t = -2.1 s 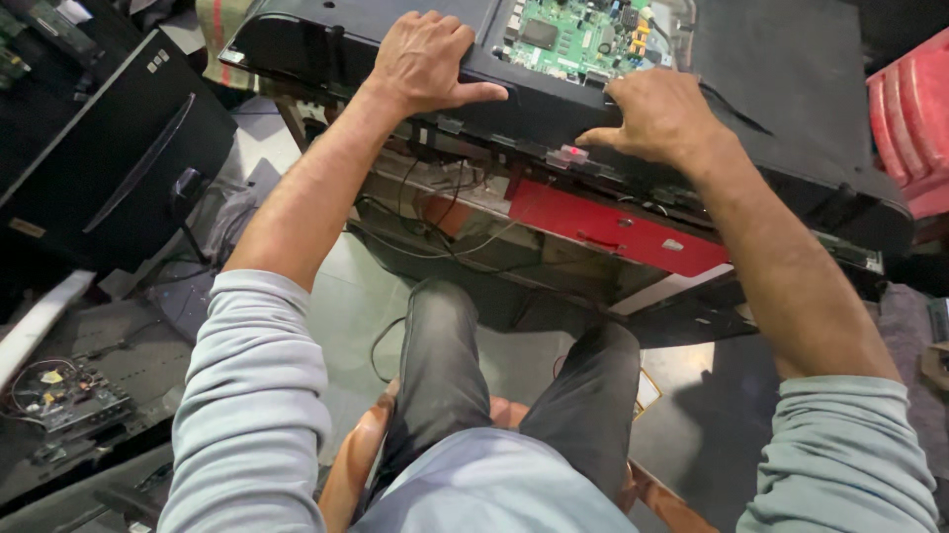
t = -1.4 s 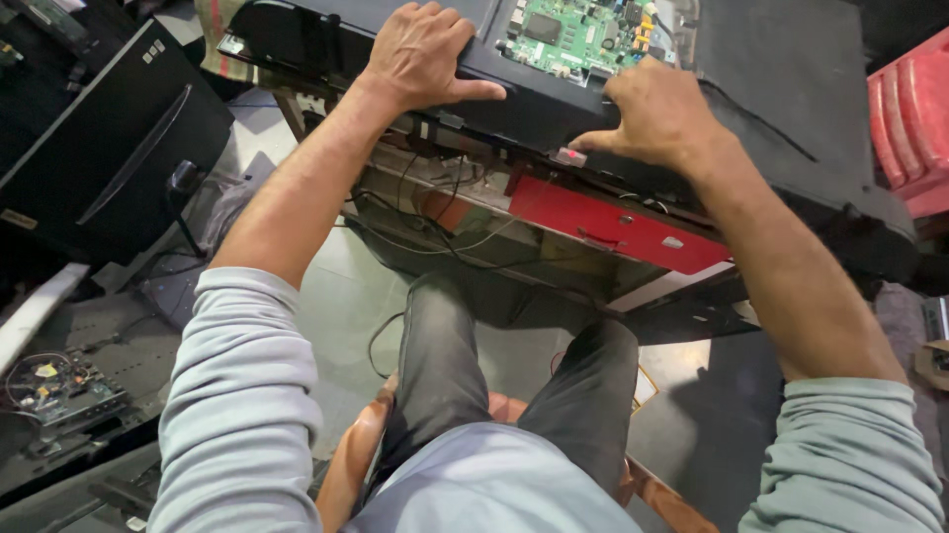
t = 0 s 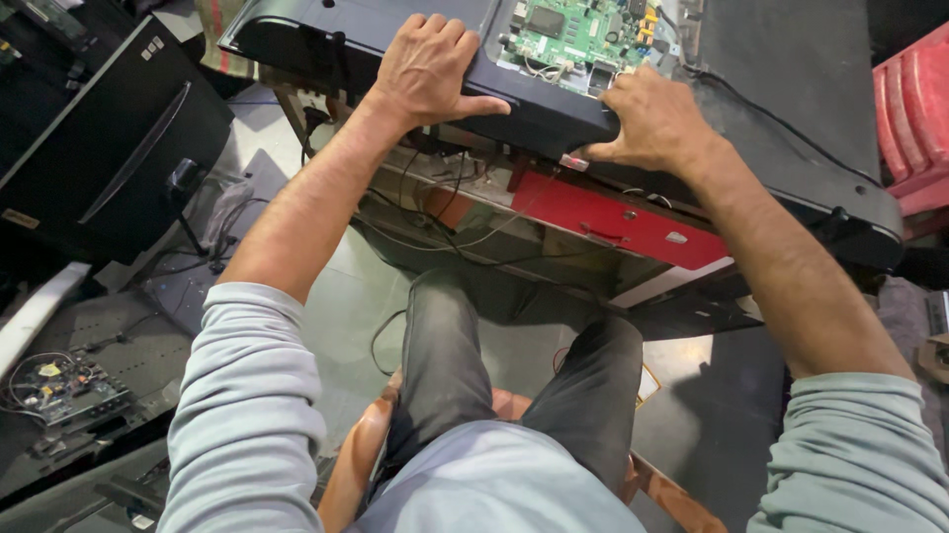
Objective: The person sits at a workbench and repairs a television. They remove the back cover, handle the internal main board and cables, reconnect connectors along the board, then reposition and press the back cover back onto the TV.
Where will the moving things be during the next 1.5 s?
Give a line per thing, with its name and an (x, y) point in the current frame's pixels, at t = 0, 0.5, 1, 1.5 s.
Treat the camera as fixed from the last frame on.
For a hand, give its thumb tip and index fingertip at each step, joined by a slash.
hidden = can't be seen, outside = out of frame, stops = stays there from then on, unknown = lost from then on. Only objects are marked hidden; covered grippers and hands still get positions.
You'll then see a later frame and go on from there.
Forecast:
left hand: (508, 112)/(458, 51) (490, 115)/(460, 38) (466, 119)/(444, 36) (465, 120)/(444, 35)

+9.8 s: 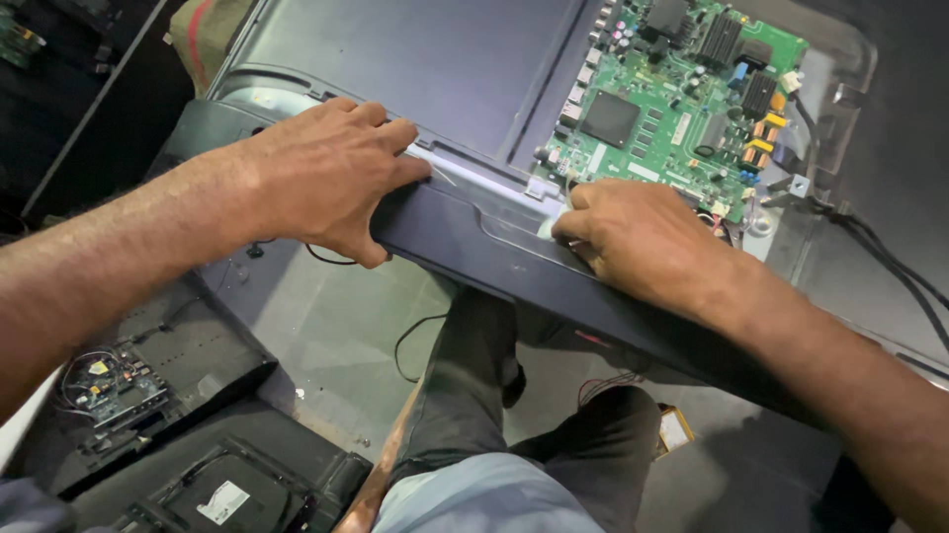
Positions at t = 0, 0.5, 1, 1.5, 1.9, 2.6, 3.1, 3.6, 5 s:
flat-screen television: (664, 89) (664, 89) (664, 89) (664, 89) (664, 89) (664, 89) (664, 89) (695, 157) (792, 127)
long black plastic TV back cover: (578, 296) (571, 290) (573, 264) (560, 259) (559, 262) (563, 269) (565, 268) (605, 292) (774, 284)
left hand: (373, 251)/(413, 167) (375, 240)/(410, 163) (388, 223)/(417, 147) (295, 185)/(288, 57) (287, 183)/(273, 66) (290, 180)/(266, 73) (311, 201)/(305, 86) (476, 241)/(517, 229) unknown
right hand: (594, 254)/(562, 237) (646, 284)/(603, 246) (586, 316)/(598, 238) (591, 318)/(610, 244) (600, 337)/(613, 263) (611, 338)/(622, 264) (591, 333)/(634, 257) (768, 405)/(832, 374) outside

